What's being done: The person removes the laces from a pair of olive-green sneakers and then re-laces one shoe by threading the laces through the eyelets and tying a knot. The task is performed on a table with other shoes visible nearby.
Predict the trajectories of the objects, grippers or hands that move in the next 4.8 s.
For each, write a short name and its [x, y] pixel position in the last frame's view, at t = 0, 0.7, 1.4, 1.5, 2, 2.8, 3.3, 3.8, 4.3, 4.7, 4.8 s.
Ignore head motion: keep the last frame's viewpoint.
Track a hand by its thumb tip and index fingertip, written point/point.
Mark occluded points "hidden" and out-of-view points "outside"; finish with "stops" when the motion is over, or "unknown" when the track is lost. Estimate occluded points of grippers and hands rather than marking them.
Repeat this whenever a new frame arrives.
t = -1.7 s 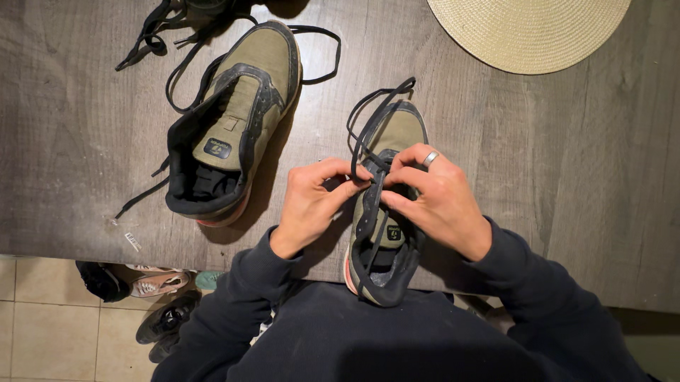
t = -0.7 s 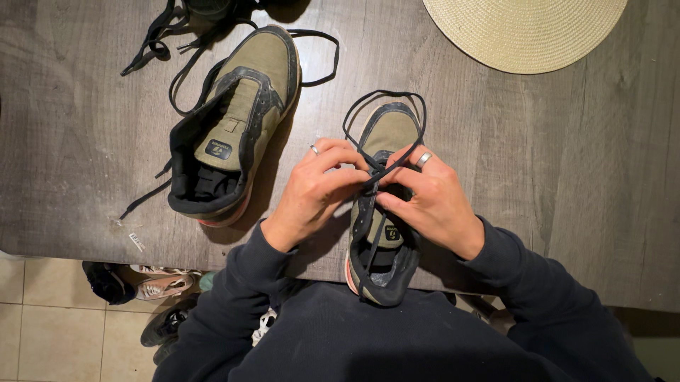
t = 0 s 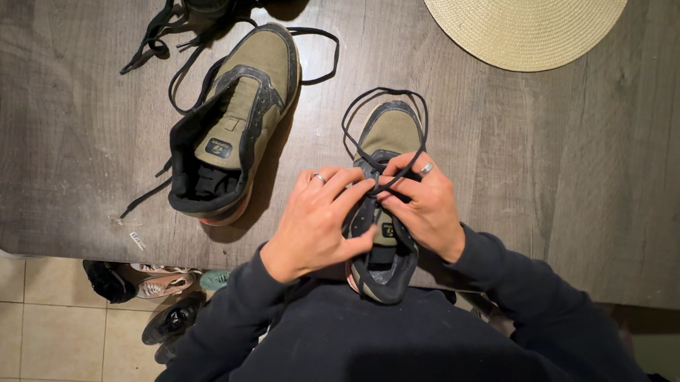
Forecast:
black shoelace: [385, 175] [377, 171] [367, 173] [371, 175] [376, 187] [387, 222] [382, 195] [412, 188] [398, 184] [385, 170] [382, 169]
left hand: [368, 228]/[367, 184] [356, 204]/[343, 166] [358, 196]/[352, 180] [352, 194]/[349, 176] [358, 197]/[349, 184] [354, 195]/[356, 181] [361, 195]/[357, 178] [388, 192]/[389, 161] [338, 133]/[342, 121] [332, 144]/[341, 127] [346, 146]/[344, 118]
right hand: [379, 196]/[381, 180] [371, 198]/[381, 189] [373, 196]/[382, 190] [387, 219]/[399, 212] [380, 205]/[397, 197] [442, 379]/[436, 353] [387, 187]/[396, 176] [455, 182]/[446, 173] [499, 237]/[487, 241] outside outside

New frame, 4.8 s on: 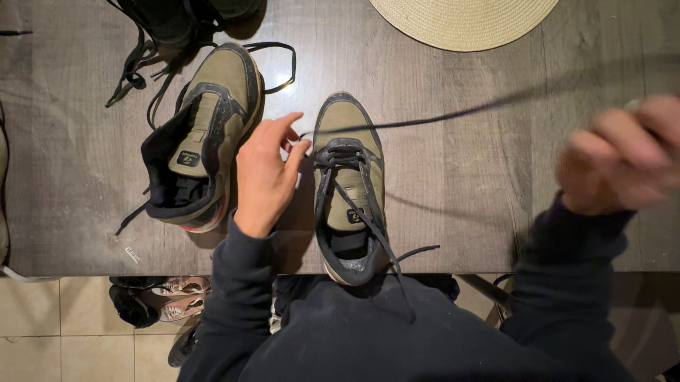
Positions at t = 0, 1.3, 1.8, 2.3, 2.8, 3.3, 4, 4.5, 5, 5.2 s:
black shoelace: [345, 159] [389, 164] [376, 165] [347, 190] [350, 170] [356, 189] [337, 216] [331, 205] [329, 170] [327, 158]
left hand: [308, 142]/[301, 117] [361, 182]/[359, 171] [348, 177]/[337, 177] [110, 254]/[110, 258] [280, 188]/[258, 155] [340, 203]/[324, 204] [317, 214]/[322, 208] [319, 207]/[318, 203] [289, 255]/[299, 257] [261, 300]/[264, 300]
right hand: outside [370, 186]/[366, 165] [376, 185]/[368, 157] [391, 191]/[383, 164] [383, 187]/[383, 171] [366, 198]/[352, 139] [342, 224]/[319, 193] [330, 224]/[317, 202] [347, 134]/[344, 123] [354, 100]/[358, 94]

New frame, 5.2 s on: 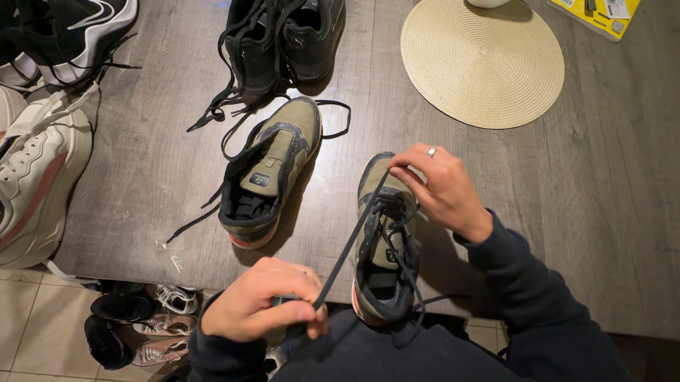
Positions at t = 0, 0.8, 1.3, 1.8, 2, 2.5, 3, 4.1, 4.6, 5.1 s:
olive-green sneaker: [387, 240] [387, 240] [387, 240] [387, 240] [387, 240] [366, 250] [366, 248] [368, 239] stops
black shoelace: [374, 207] [373, 211] [376, 204] [372, 220] [360, 216] [350, 226] [350, 231] [353, 224] [360, 223] [363, 221]
left hand: [313, 314]/[313, 318] [336, 244]/[342, 233] [333, 236]/[339, 226] [330, 237]/[337, 230] [341, 240]/[344, 232] [348, 243]/[351, 235] [350, 246]/[352, 235] [351, 256]/[340, 250] [347, 248]/[335, 241] [346, 248]/[335, 237]
right hand: [392, 173]/[394, 169] [356, 342]/[342, 338] [341, 345]/[335, 342] [335, 370]/[334, 368] [370, 266]/[371, 257] [370, 259]/[369, 245] [366, 257]/[367, 243] [354, 244]/[356, 241] [360, 248]/[370, 241] [367, 253]/[375, 248]

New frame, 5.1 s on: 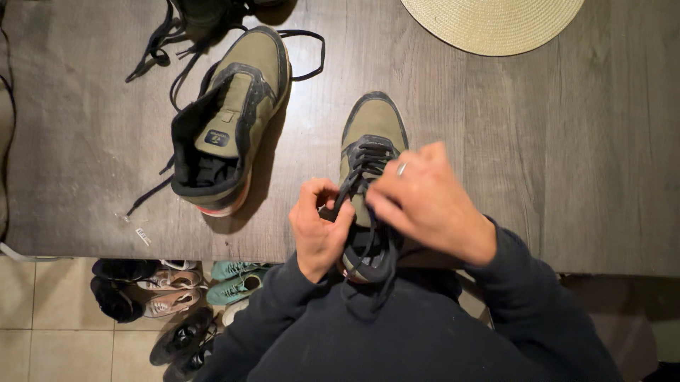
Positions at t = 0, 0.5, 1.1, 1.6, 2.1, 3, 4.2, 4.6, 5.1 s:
olive-green sneaker: [372, 189] [373, 191] [383, 196] [400, 206] [400, 206] [400, 206] [388, 188] [382, 190] [382, 184]
black shoelace: [364, 175] [367, 182] [393, 173] [422, 182] [420, 174] [392, 157] stops
left hand: [345, 201]/[332, 191] [353, 202]/[351, 186] [381, 185]/[378, 167] [403, 185]/[415, 170] [398, 185]/[419, 162] [336, 132]/[347, 119] [404, 201]/[390, 190] [389, 202]/[387, 187] [388, 190]/[387, 177]
right hand: [369, 213]/[379, 206] [367, 203]/[381, 194] [418, 174]/[409, 193] [421, 183]/[412, 185] [426, 174]/[417, 185] [426, 170]/[414, 183] [415, 185]/[412, 175] [405, 190]/[408, 179] [401, 192]/[407, 180]

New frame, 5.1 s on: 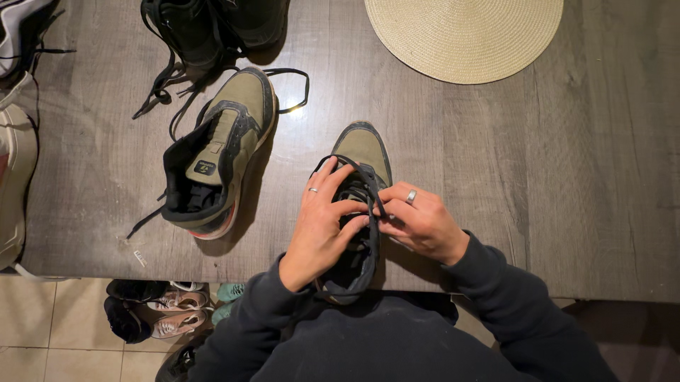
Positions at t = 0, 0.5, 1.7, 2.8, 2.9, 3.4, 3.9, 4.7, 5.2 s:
black shoelace: [370, 191] [370, 193] [367, 187] [341, 192] [354, 196] [348, 203] [350, 207] [354, 177] [348, 184]
left hand: [366, 221]/[365, 209] [365, 224]/[364, 212] [369, 224]/[364, 218] [281, 177]/[266, 161] [347, 225]/[356, 205] [319, 207]/[315, 200] [310, 226]/[308, 215] [254, 198]/[249, 189] [284, 224]/[299, 208]
right hand: [379, 223]/[383, 212] [388, 218]/[375, 210] [380, 234]/[383, 209] [374, 235]/[375, 206] [375, 235]/[374, 205] [378, 232]/[375, 202] [382, 219]/[372, 195] [388, 164]/[391, 158] [381, 192]/[379, 178]

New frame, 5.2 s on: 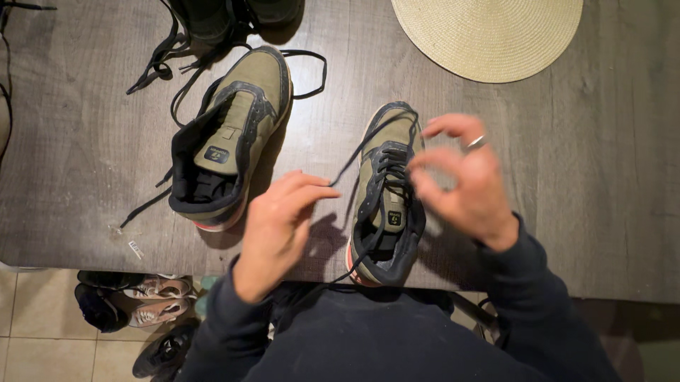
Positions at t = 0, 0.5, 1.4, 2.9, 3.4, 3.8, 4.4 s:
black shoelace: [382, 164] [375, 159] [371, 169] [369, 178] [371, 176] stops
left hand: [308, 205]/[328, 188] [352, 186]/[364, 160] [362, 190]/[363, 169] [366, 204]/[347, 169] [365, 205]/[361, 183] [368, 201]/[362, 182] [369, 200]/[363, 181]
right hand: [416, 174]/[415, 160] [382, 210]/[386, 198] [380, 212]/[383, 201] [377, 200]/[383, 195] [375, 198]/[380, 186] [375, 198]/[382, 191] [379, 201]/[383, 192]

